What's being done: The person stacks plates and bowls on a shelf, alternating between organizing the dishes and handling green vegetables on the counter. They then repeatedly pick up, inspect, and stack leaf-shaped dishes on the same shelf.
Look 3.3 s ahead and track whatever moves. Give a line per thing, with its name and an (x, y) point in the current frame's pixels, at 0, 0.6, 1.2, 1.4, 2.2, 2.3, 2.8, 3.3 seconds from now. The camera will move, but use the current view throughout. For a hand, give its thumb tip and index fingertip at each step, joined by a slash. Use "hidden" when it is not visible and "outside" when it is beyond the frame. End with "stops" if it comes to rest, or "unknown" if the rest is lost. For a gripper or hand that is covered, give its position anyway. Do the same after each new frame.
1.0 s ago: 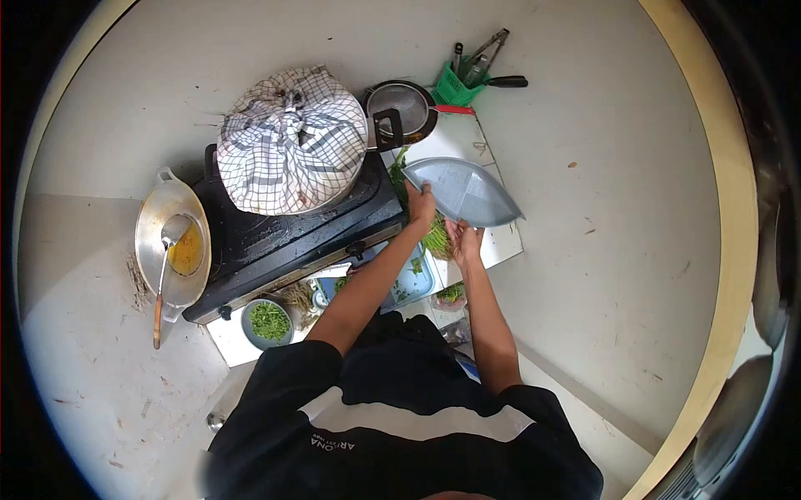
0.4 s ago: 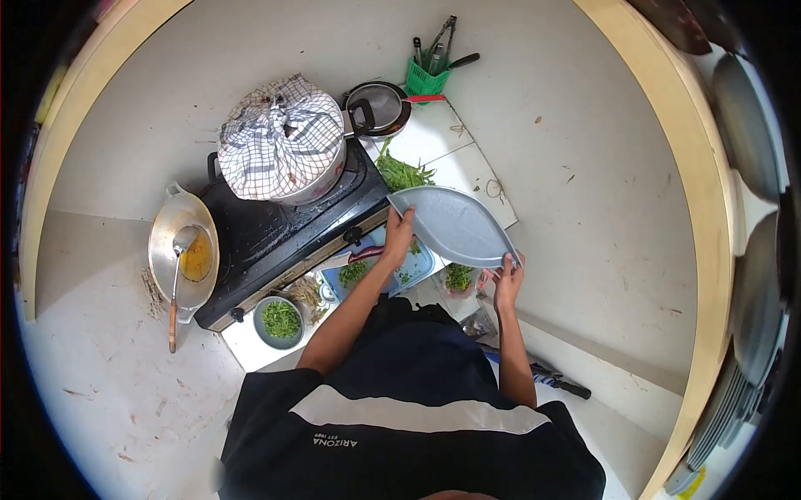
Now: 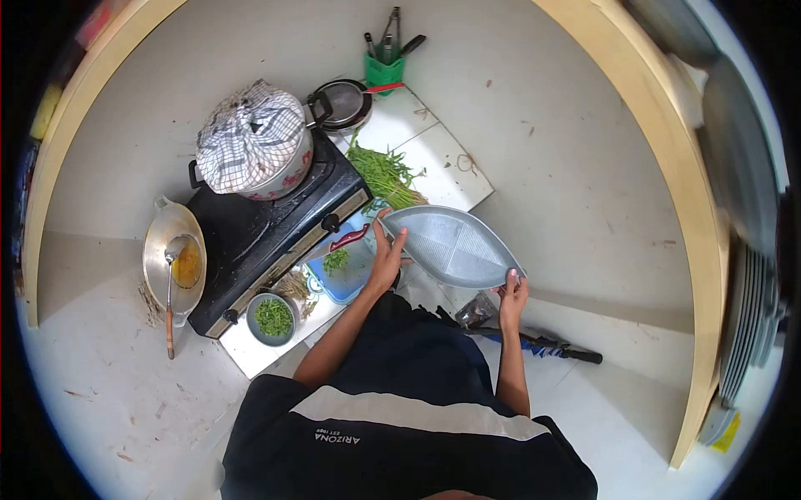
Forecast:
gray leaf-shaped dish: (453, 246) (550, 382) (671, 483) hidden (734, 397) stops
left hand: (404, 228)/(389, 210) (499, 371)/(504, 322) outside/(658, 493) unknown
right hand: (514, 272)/(507, 268) (589, 422)/(578, 421) outside unknown

